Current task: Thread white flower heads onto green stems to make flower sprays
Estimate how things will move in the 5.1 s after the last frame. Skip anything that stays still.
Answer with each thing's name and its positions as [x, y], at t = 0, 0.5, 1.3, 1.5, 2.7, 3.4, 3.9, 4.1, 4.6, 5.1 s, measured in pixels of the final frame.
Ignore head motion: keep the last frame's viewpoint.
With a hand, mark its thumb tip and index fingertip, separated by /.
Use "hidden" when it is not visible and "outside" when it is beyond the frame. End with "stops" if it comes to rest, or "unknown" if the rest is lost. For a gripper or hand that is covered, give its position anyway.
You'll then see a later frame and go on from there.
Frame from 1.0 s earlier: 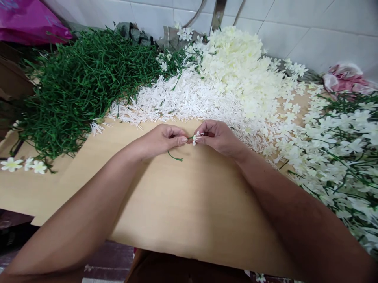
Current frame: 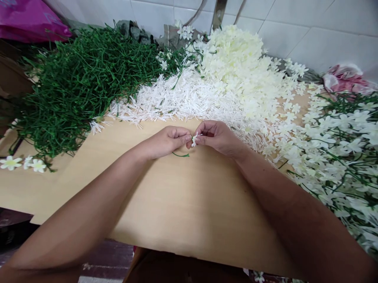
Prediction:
green forked stem: [178, 155] [180, 157] [185, 180] [188, 194] [214, 139] stops
white flower head: [194, 140] [192, 143] [188, 152] [195, 164] [198, 153] stops
white flower head: hidden hidden hidden hidden [222, 86] [231, 78] [207, 88] [203, 88] [197, 94] [197, 93]
left hand: [200, 140]/[191, 148] [203, 141]/[185, 147] [186, 146]/[172, 151] [193, 152]/[181, 152] [208, 76]/[209, 70] [207, 71]/[205, 70] [194, 85]/[192, 89] [195, 90]/[195, 89] [196, 99]/[193, 94] [200, 98]/[197, 90]
right hand: [191, 143]/[197, 139] [189, 147]/[197, 141] [198, 108]/[197, 104] [204, 103]/[201, 107] [220, 92]/[224, 89] [230, 73]/[236, 74] [207, 87]/[209, 89] [205, 88]/[206, 90] [203, 93]/[202, 94] [197, 95]/[201, 94]

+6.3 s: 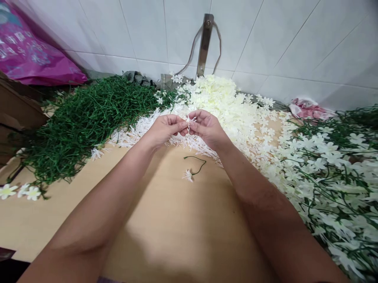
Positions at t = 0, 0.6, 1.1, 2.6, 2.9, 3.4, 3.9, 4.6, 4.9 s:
green forked stem: [203, 162] [203, 160] [184, 158] [167, 162] [166, 162] [166, 163] [165, 166] stops
white flower head: [188, 175] [188, 175] [163, 167] [174, 168] [173, 168] [174, 168] [172, 171] [170, 171] [169, 172]
white flower head: [188, 123] [192, 126] [185, 142] [187, 140] [186, 142] [184, 147] [182, 149] [182, 150] [182, 152]
left hand: [194, 123]/[185, 128] [184, 157]/[183, 159] [178, 142]/[174, 141] [185, 142]/[182, 145] [183, 143]/[181, 146] [185, 147]/[178, 151] [183, 150]/[179, 153] [181, 149]/[179, 154] [179, 150]/[176, 155]
right hand: [187, 123]/[190, 117] [189, 130]/[193, 127] [186, 143]/[188, 141] [188, 140]/[192, 138] [183, 143]/[189, 140] [181, 151]/[186, 146] [178, 154]/[186, 148] [179, 153]/[186, 150] [179, 153]/[184, 151]

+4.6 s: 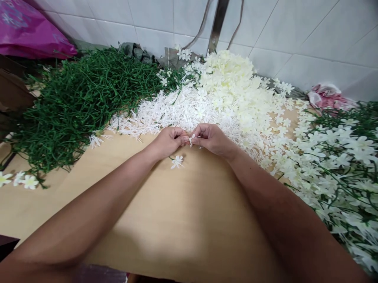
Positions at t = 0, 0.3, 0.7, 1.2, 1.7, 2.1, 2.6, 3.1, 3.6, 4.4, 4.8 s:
white flower head: [178, 162] [177, 164] [178, 165] [185, 160] [190, 161] [189, 163] [181, 169] hidden hidden hidden hidden
green forked stem: hidden hidden hidden hidden hidden hidden hidden hidden hidden [190, 114] [178, 134]
left hand: [189, 138]/[186, 144] [187, 140]/[184, 145] [189, 136]/[184, 145] [193, 135]/[187, 146] [192, 136]/[181, 144] [192, 136]/[180, 144] [185, 116]/[188, 139] [192, 130]/[191, 143] [191, 131]/[190, 142] [188, 122]/[188, 117] [185, 119]/[182, 123]
right hand: [188, 142]/[194, 140] [187, 143]/[193, 141] [188, 141]/[195, 138] [190, 145]/[194, 139] [185, 141]/[191, 138] [182, 145]/[191, 140] [197, 144]/[203, 136] unknown

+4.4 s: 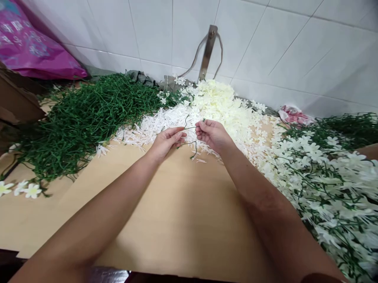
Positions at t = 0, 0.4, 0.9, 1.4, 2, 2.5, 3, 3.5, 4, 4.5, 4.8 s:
green forked stem: [187, 127] [178, 143] [179, 180] [198, 196] [187, 205] [187, 213] stops
white flower head: hidden hidden hidden hidden hidden hidden [191, 125] [192, 133] stops
left hand: [187, 133]/[186, 129] [184, 130]/[181, 134] [202, 164]/[203, 169] [205, 175]/[207, 182] [203, 185]/[198, 193] [190, 141]/[188, 143] [190, 126]/[189, 126] [191, 134]/[190, 133] stops
right hand: [195, 121]/[197, 127] [186, 139]/[190, 141] [196, 143]/[198, 144] [180, 124]/[182, 121] [201, 130]/[206, 130] [199, 136]/[201, 133] [202, 128]/[204, 130] [195, 131]/[197, 133] [195, 131]/[196, 135] [192, 135]/[192, 138] [192, 132]/[194, 134]

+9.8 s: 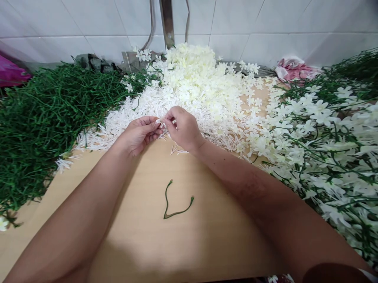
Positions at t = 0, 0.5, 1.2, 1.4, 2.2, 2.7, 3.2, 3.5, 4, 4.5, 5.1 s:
green forked stem: [169, 215] [169, 215] [169, 215] [169, 215] [169, 215] [169, 215] [169, 215] [170, 214] [163, 166] [156, 167] [155, 168]
white flower head: [162, 123] [162, 123] [160, 123] [155, 122] [163, 123] [159, 118] [157, 129] [162, 138] [168, 137] [165, 140] [166, 140]
left hand: [164, 122]/[161, 124] [164, 123]/[159, 123] [163, 122]/[157, 124] [160, 120]/[153, 123] [164, 121]/[158, 127] [163, 121]/[155, 125] [158, 131]/[152, 136] [170, 184]/[163, 185] [166, 146]/[164, 144] stops
right hand: [165, 118]/[166, 122] [165, 119]/[165, 123] [156, 122]/[164, 118] [152, 123]/[163, 124] [162, 120]/[170, 123] [160, 124]/[163, 114] [154, 134]/[164, 125] [156, 140]/[169, 135] [167, 141]/[170, 133] [164, 143]/[173, 140] [163, 146]/[172, 142]

